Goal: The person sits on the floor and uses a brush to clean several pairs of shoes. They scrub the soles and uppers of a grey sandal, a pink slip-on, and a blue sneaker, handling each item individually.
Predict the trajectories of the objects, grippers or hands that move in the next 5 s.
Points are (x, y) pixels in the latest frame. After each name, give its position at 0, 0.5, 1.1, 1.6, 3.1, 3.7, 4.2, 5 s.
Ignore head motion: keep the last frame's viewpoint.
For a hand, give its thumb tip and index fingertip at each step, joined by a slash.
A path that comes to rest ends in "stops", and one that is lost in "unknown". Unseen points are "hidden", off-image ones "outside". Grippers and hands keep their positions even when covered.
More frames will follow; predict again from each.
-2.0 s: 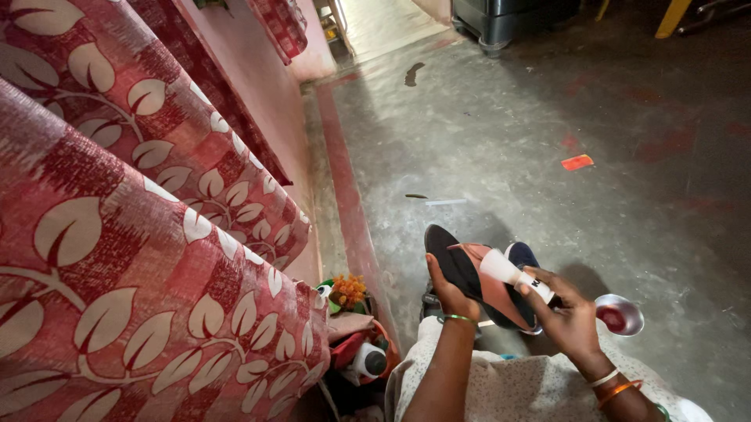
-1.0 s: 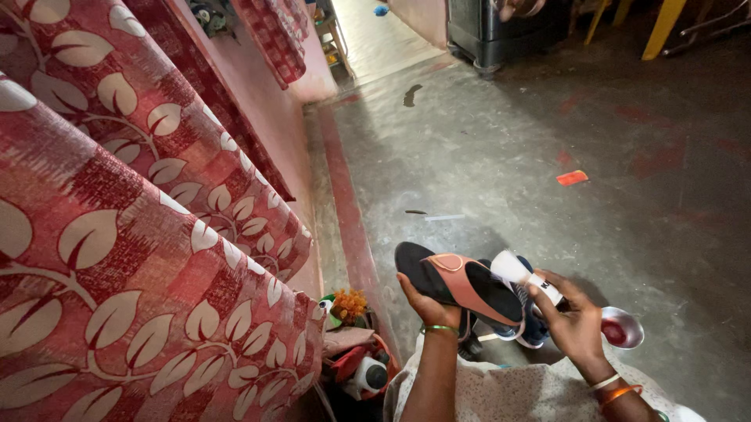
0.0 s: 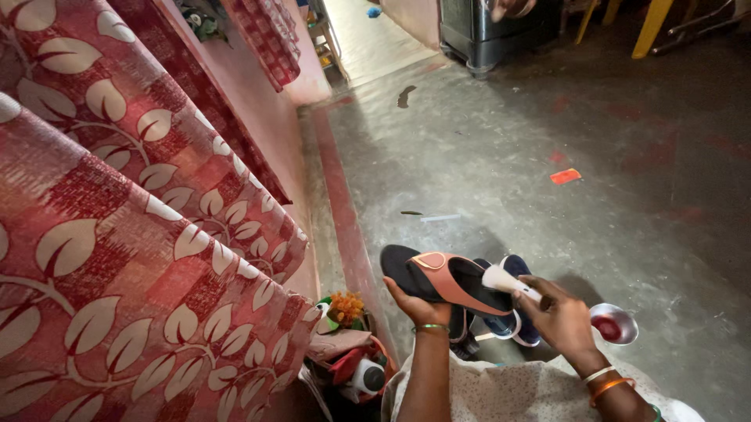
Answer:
white shaving-style brush: (509, 284) (512, 279) (506, 279) (513, 276) (504, 262) (518, 220) (519, 227) (553, 220)
pink and black slip-on sandal: (448, 279) (463, 287) (450, 280) (434, 283) (451, 275) (463, 230) (468, 249) (482, 215)
left hand: (385, 280)/(411, 255) (408, 271)/(437, 253) (396, 272)/(421, 252) (377, 280)/(400, 257) (385, 274)/(412, 249) (465, 251)/(439, 243) (460, 276)/(450, 267) (509, 290)/(493, 255)
right hand: (517, 297)/(522, 275) (521, 295)/(528, 271) (511, 293)/(517, 273) (519, 290)/(528, 270) (521, 263)/(514, 261) (525, 230)/(525, 230) (530, 228)/(528, 227) (571, 222)/(562, 222)

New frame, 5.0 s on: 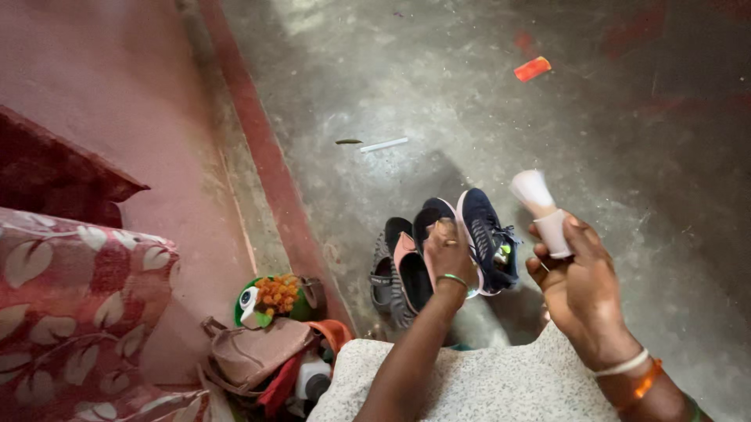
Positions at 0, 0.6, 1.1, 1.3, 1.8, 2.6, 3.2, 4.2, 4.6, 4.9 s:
white shaving-style brush: (543, 213) (620, 218) (589, 208) (579, 202) (583, 202) (678, 227) (454, 315) (428, 270) (484, 264) (478, 250)
pink and black slip-on sandal: (432, 234) (609, 212) stops
navy blue sneaker: (487, 240) (484, 233) (515, 209) (507, 193) (443, 210) (452, 224) (389, 323) (391, 264) (409, 267) (407, 278)
left hand: (475, 268)/(454, 224) (516, 273)/(513, 276) (523, 261)/(526, 250) (524, 247)/(517, 230) (469, 247)/(460, 233) (427, 191)/(428, 196) (348, 275)/(389, 256) (355, 240)/(372, 227) (363, 245)/(373, 230) (378, 240)/(406, 234)
right hand: (573, 222)/(557, 214) (657, 226)/(625, 218) (625, 216)/(589, 212) (612, 211)/(574, 212) (618, 208)/(586, 203) (720, 239)/(687, 233) (469, 330)/(474, 299) (445, 301)/(444, 270) (488, 279)/(492, 252) (485, 276)/(496, 242)

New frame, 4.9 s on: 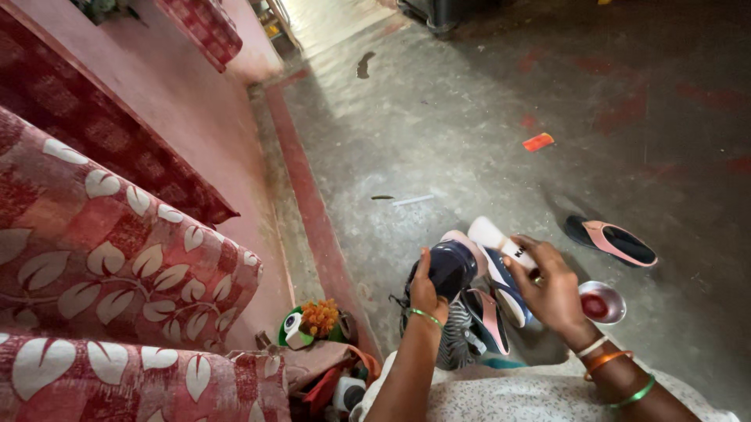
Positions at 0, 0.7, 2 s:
white shaving-style brush: (501, 244) (463, 275) (527, 242)
navy blue sneaker: (447, 272) (436, 272) (484, 258)
left hand: (421, 251)/(443, 249) (397, 249)/(430, 247) (499, 326)/(487, 302)
right hand: (507, 262)/(514, 237) (473, 299)/(475, 275) (524, 233)/(540, 216)

